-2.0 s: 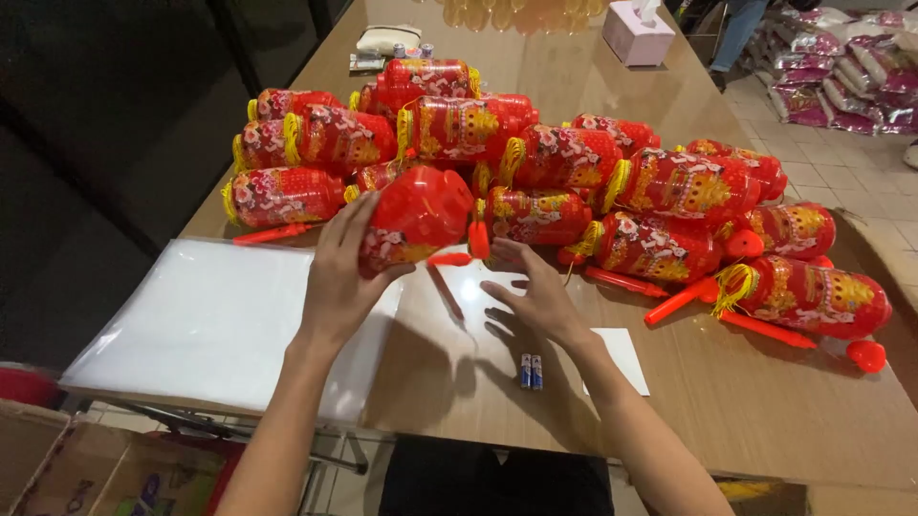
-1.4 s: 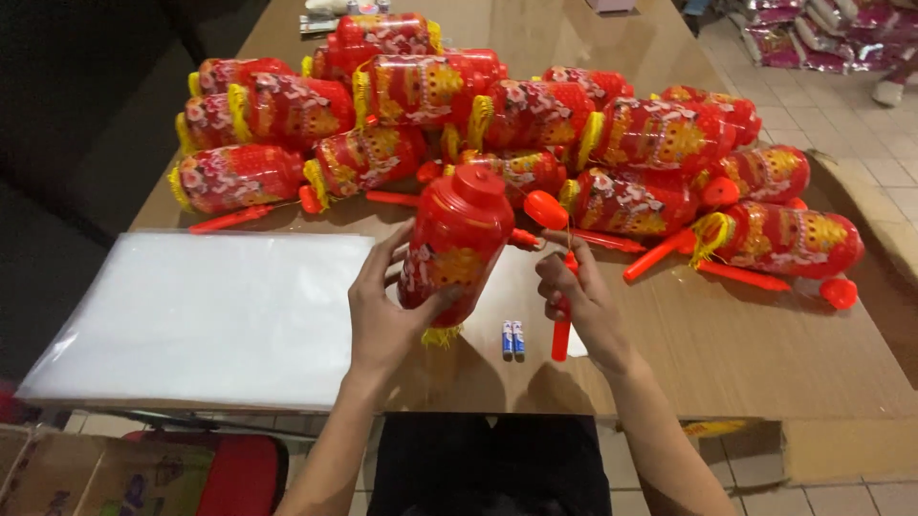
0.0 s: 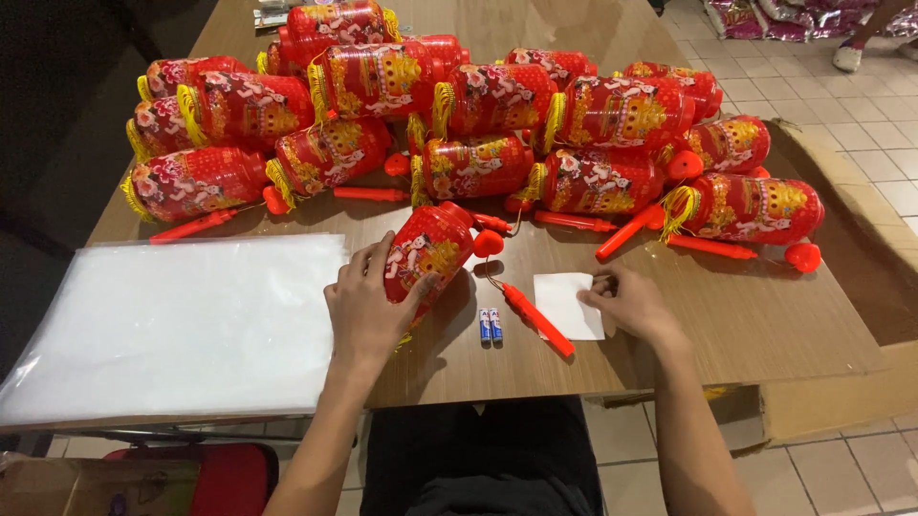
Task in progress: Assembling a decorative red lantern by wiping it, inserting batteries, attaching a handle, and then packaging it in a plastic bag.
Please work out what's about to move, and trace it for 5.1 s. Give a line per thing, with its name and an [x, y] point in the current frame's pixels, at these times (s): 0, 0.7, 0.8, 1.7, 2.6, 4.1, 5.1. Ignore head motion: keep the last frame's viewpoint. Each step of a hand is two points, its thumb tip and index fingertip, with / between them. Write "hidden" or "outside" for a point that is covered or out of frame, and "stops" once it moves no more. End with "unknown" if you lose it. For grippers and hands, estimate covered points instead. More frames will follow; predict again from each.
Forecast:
red lantern with yellow tassel and wired handle: [426, 255] [420, 276] [424, 261] [422, 274] [426, 275] [416, 285] [417, 280]
white folded tissue: [568, 305] [419, 240] [417, 264] [394, 286] [387, 292] [413, 261] [434, 243]
left hand: [436, 273]/[387, 234] [437, 306]/[385, 229] [434, 309]/[380, 231] [440, 324]/[362, 250] [439, 330]/[366, 260] [440, 327]/[381, 263] [443, 327]/[379, 262]
right hand: [580, 300]/[592, 277] [448, 268]/[438, 261] [442, 298]/[434, 281] [422, 311]/[393, 276] [404, 329]/[380, 276] [438, 278]/[419, 240] [459, 256]/[465, 209]

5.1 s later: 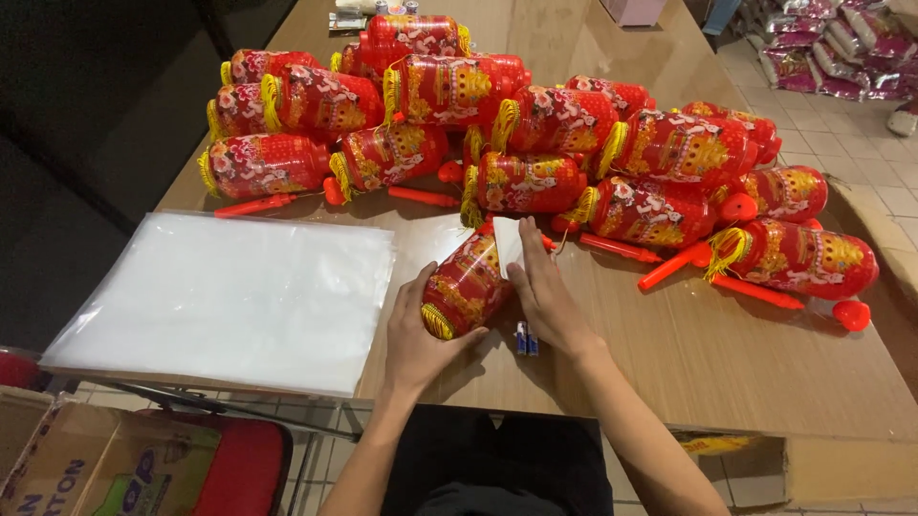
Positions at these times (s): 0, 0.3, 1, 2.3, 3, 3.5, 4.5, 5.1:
white folded tissue: [508, 247] [482, 277] [502, 249] [482, 281] [485, 276] [507, 246] [511, 260] [507, 244]
right hand: [512, 265]/[521, 221] [477, 301]/[469, 256] [505, 271]/[513, 224] [477, 308]/[466, 263] [478, 299]/[460, 267] [499, 274]/[501, 227] [482, 303]/[504, 241] [505, 270]/[500, 224]

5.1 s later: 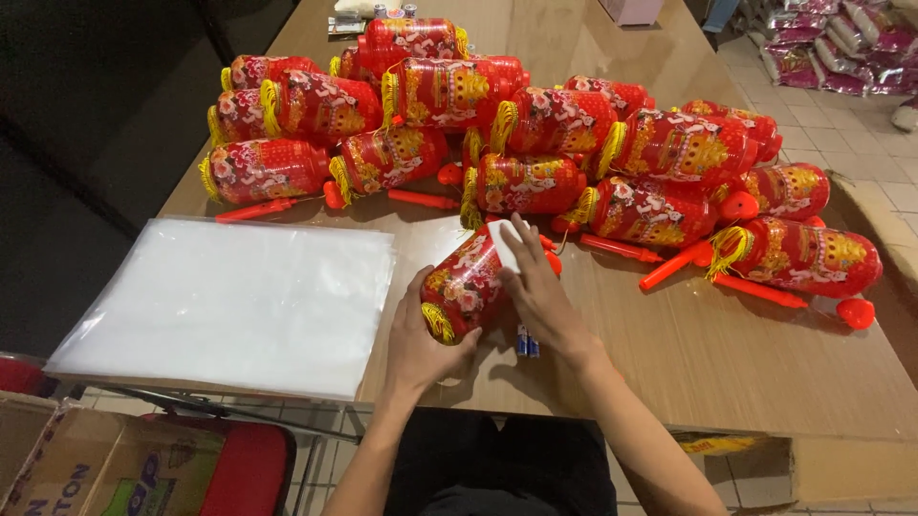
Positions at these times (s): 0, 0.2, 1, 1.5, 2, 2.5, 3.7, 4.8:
white folded tissue: [505, 245] [513, 254] [495, 257] [496, 277] [470, 294] [522, 247] [474, 290] [482, 279]
left hand: [486, 331]/[432, 262] [485, 327]/[430, 263] [482, 330]/[429, 265] [482, 326]/[434, 276] [476, 330]/[437, 275] [482, 327]/[428, 266] [470, 330]/[438, 284] [483, 333]/[439, 259]
right hand: [503, 271]/[499, 225] [500, 280]/[510, 230] [470, 301]/[478, 239] [454, 336]/[473, 257] [448, 380]/[435, 298] [513, 280]/[523, 232] [453, 388]/[443, 293] [465, 348]/[453, 272]

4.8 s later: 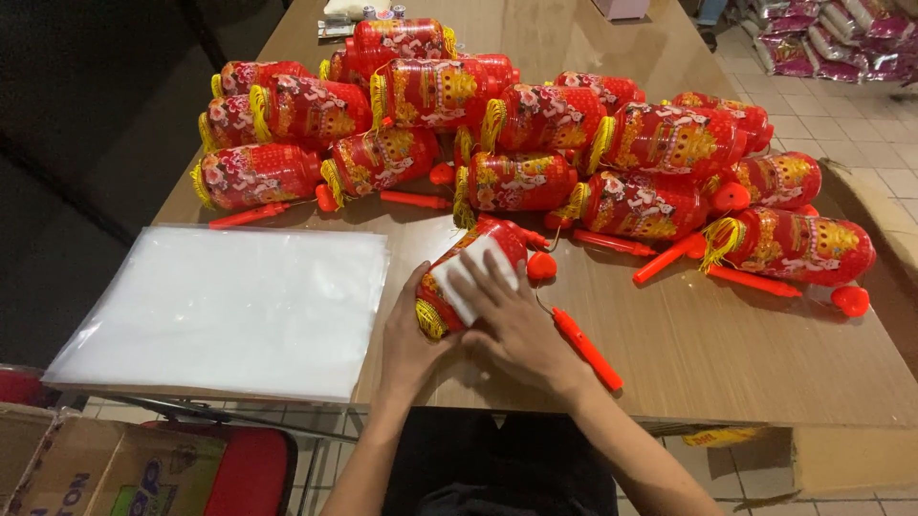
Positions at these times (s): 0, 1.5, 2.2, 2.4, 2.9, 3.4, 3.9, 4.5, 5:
white folded tissue: [472, 278] [483, 288] [498, 263] [478, 293] [501, 272] [500, 226] [520, 256] [478, 281] [501, 282]
left hand: [475, 332]/[429, 259] [472, 322]/[420, 273] [473, 321]/[420, 279] [469, 316]/[423, 282] [475, 316]/[420, 284] [477, 332]/[425, 283] [472, 335]/[423, 281] [484, 340]/[408, 261] [507, 332]/[420, 241]
right hand: [456, 347]/[443, 272] [460, 349]/[464, 275] [478, 303]/[490, 244] [457, 369]/[466, 286] [484, 313]/[502, 251] [504, 241]/[500, 215] [513, 279]/[522, 241] [469, 348]/[461, 273] [488, 393]/[465, 301]

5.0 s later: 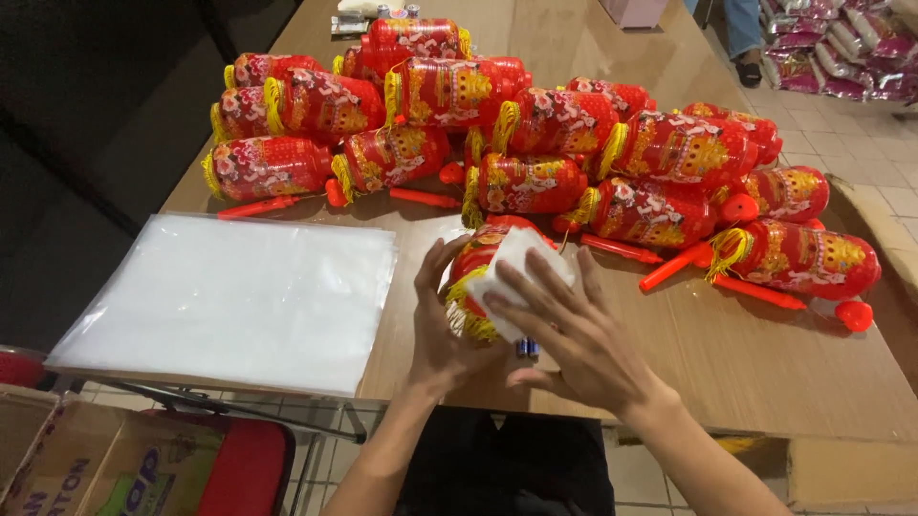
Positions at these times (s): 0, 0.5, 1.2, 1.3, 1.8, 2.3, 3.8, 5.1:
red lantern with yellow tassel and wired handle: [493, 278] [507, 287] [512, 295] [511, 292] [517, 295] [530, 304] [510, 311] [507, 293]
white folded tissue: [516, 281] [530, 282] [525, 294] [528, 303] [531, 298] [548, 296] [544, 240] [576, 246]
left hand: [517, 331]/[435, 237] [544, 334]/[474, 240] [557, 345]/[481, 251] [548, 347]/[462, 251] [570, 369]/[490, 262] [569, 370]/[505, 276] [508, 392]/[453, 295] [466, 327]/[451, 277]
right hand: [500, 392]/[480, 299] [517, 383]/[497, 295] [516, 393]/[499, 326] [525, 395]/[504, 336] [519, 379]/[511, 336] [554, 375]/[525, 298] [576, 246]/[540, 237] [572, 294]/[571, 232]

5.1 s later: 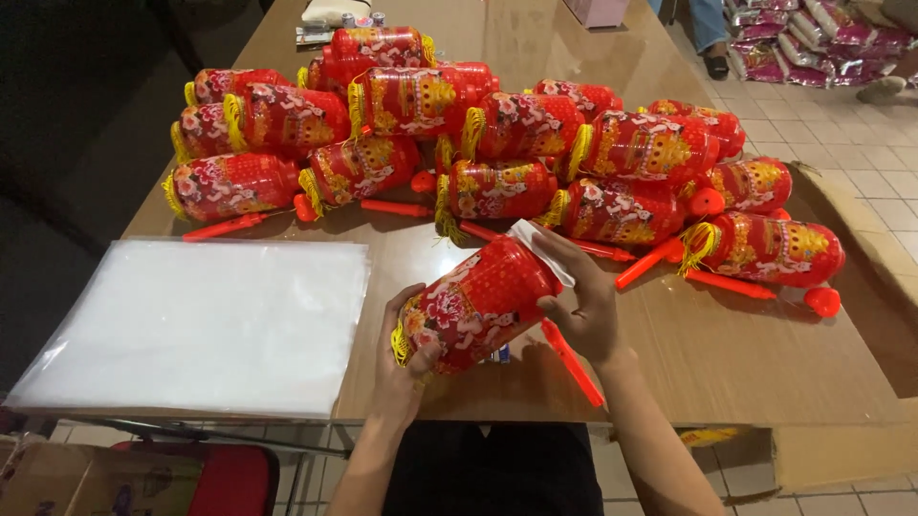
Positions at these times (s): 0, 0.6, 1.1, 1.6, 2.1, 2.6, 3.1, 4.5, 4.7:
red lantern with yellow tassel and wired handle: [478, 302] [474, 304] [467, 306] [474, 320] [471, 309] [448, 283] [454, 287] [442, 287] [439, 283]
white folded tissue: [542, 252] [536, 252] [539, 262] [524, 249] [589, 248] [543, 292] [536, 276] [546, 278] [551, 276]
left hand: [436, 340]/[422, 290] [436, 346]/[419, 292] [436, 352]/[410, 298] [451, 378]/[414, 311] [447, 368]/[408, 302] [429, 330]/[382, 280] [430, 330]/[390, 280] [528, 293]/[538, 280] [531, 285]/[532, 276]
right hand: [540, 301]/[538, 238] [534, 300]/[531, 240] [531, 313]/[525, 260] [546, 278]/[519, 249] [647, 243]/[607, 226] [579, 268]/[545, 257] [508, 288]/[527, 253] [539, 265]/[534, 264] [600, 248]/[545, 253]

